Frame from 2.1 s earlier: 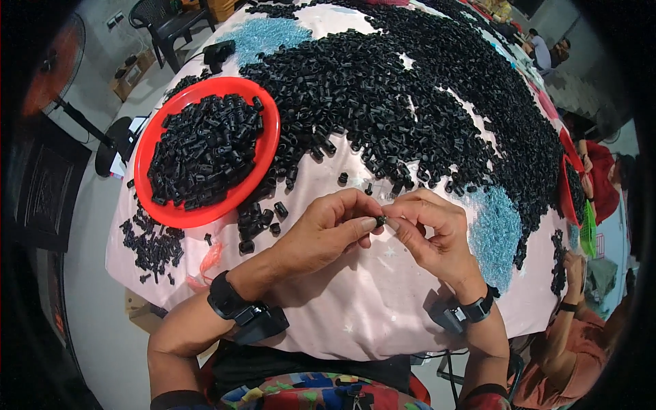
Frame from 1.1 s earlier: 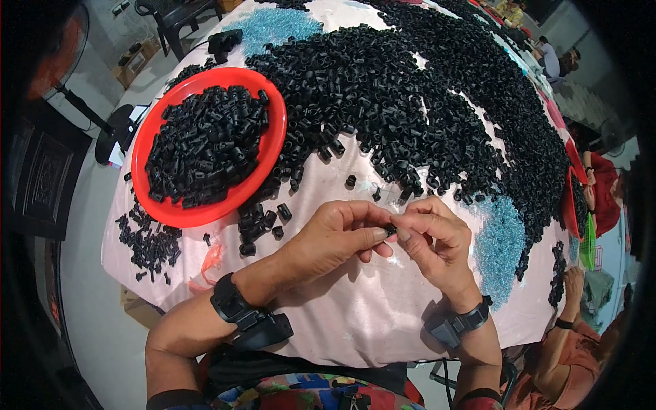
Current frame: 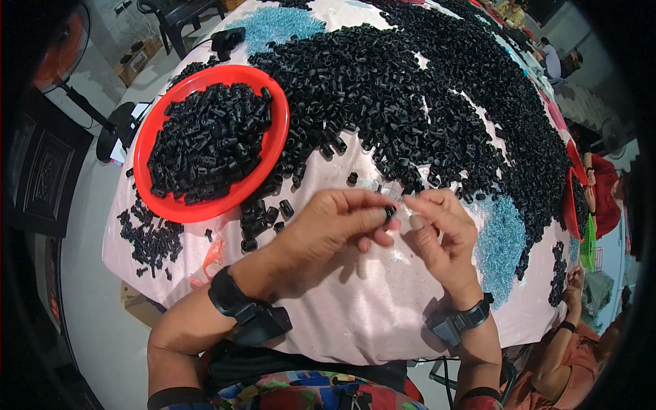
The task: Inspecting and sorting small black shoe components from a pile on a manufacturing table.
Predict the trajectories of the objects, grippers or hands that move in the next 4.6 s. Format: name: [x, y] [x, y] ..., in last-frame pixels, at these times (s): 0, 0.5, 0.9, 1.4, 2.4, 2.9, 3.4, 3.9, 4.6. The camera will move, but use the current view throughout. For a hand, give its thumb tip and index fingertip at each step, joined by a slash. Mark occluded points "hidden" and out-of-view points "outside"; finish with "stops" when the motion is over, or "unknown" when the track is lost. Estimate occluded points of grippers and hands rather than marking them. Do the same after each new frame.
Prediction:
small black plastic component: [390, 211] [378, 204] [392, 219] [396, 223] [390, 217] [393, 222] [392, 229] [391, 228] [395, 219]
left hand: [378, 209]/[390, 205] [376, 206]/[383, 200] [387, 222]/[395, 215] [389, 225]/[395, 220] [386, 219]/[392, 211] [390, 225]/[395, 218] [389, 231]/[390, 228] [390, 233]/[393, 230] [390, 214]/[394, 213]
right hand: [406, 224]/[403, 205] [400, 223]/[397, 210] [401, 228]/[394, 207] [403, 230]/[398, 211] [404, 224]/[398, 208] [403, 227]/[399, 213] [403, 232]/[399, 221] [405, 233]/[400, 224] [394, 237]/[396, 207]

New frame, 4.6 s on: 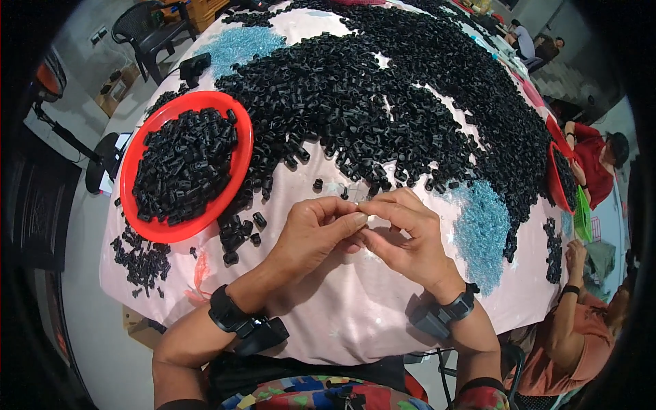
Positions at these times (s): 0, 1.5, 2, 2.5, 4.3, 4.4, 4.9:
left hand: [358, 214]/[363, 213] [365, 215]/[381, 228] [372, 221]/[383, 230] [202, 152]/[206, 144] [355, 239]/[359, 224] [350, 232]/[353, 219] [366, 211]/[363, 205]
right hand: [366, 236]/[362, 206] [364, 233]/[367, 198] [370, 234]/[370, 202] [365, 226]/[363, 209] [396, 214]/[392, 201] [393, 216]/[389, 204] [389, 218]/[384, 201]

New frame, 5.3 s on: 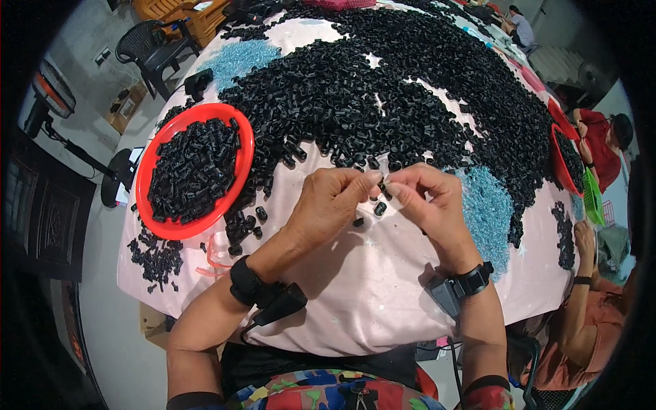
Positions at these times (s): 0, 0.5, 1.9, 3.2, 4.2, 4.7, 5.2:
left hand: [378, 184]/[374, 200] [369, 209]/[370, 200] [356, 202]/[363, 196] [367, 214]/[370, 205] [369, 220]/[371, 216] [375, 204]/[377, 203] [378, 201]/[387, 208]
right hand: [390, 193]/[388, 182] [391, 193]/[388, 185] [383, 205]/[382, 195] [384, 213]/[374, 200] [384, 219]/[376, 208] [383, 208]/[377, 191] [375, 224]/[370, 186]

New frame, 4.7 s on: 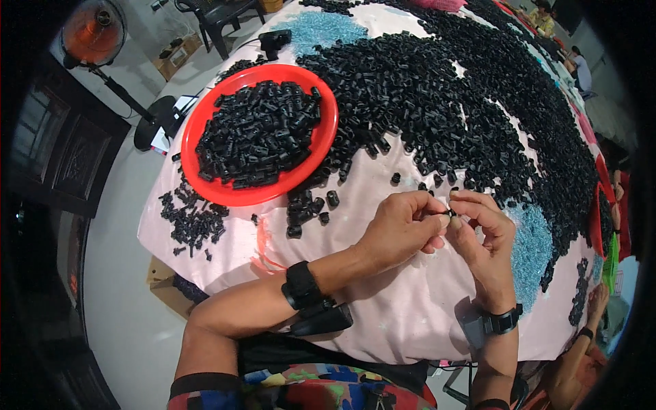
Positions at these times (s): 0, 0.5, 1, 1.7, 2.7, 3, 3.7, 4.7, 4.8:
left hand: [446, 218]/[446, 217] [453, 216]/[457, 225] [443, 213]/[453, 231] [448, 221]/[456, 237] [444, 218]/[458, 235] [444, 213]/[458, 232] [280, 120]/[298, 124] [429, 226]/[443, 196] [428, 228]/[443, 201]
right hand: [453, 223]/[452, 205] [440, 237]/[447, 198] [438, 234]/[446, 202] [433, 238]/[444, 206] [434, 237]/[447, 204] [438, 234]/[451, 202] [449, 214]/[454, 202] [487, 196]/[483, 189] [486, 196]/[482, 190]

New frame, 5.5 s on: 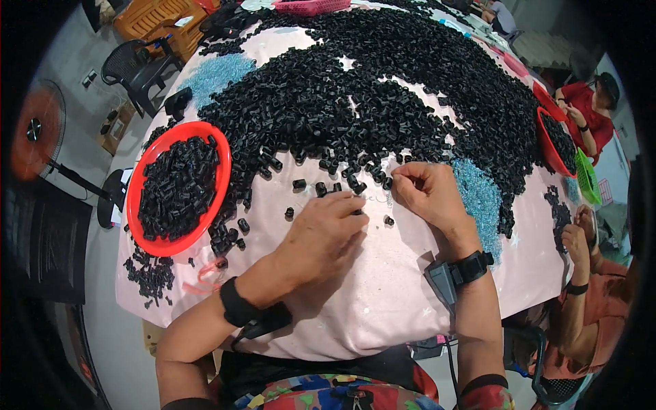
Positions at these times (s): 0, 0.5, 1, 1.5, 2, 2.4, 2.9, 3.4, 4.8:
small black plastic component: hidden hidden [342, 193] [349, 209] [341, 209] [338, 205] [348, 209] [350, 207] [342, 204]
left hand: [355, 233]/[367, 217] [321, 219]/[328, 202] [343, 200]/[340, 186] [345, 219]/[348, 208] [346, 213]/[350, 206] [337, 208]/[348, 200] [332, 203]/[347, 197] stops
right hand: [398, 182]/[397, 186] [380, 203]/[380, 202] [370, 194]/[367, 192] [364, 199]/[361, 195] [361, 210]/[358, 203] [367, 203]/[363, 194] [362, 213]/[358, 203] [363, 209]/[351, 197] [363, 207]/[356, 195]

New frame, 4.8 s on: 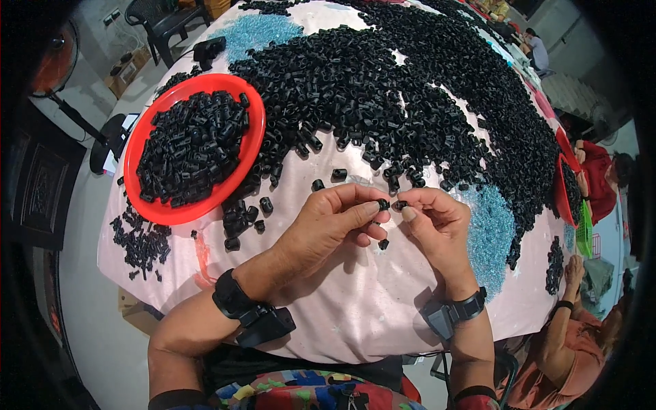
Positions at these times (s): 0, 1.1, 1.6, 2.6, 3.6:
small black plastic component: [382, 205] [387, 220] [385, 212] [385, 224] [395, 227]
left hand: [374, 203]/[385, 201] [383, 227]/[384, 223] [385, 218]/[388, 215] [386, 209]/[400, 217] [389, 216]/[407, 230]
right hand: [401, 212]/[397, 198] [400, 227]/[393, 214] [394, 217]/[389, 203] [377, 239]/[378, 198] [380, 237]/[385, 206]

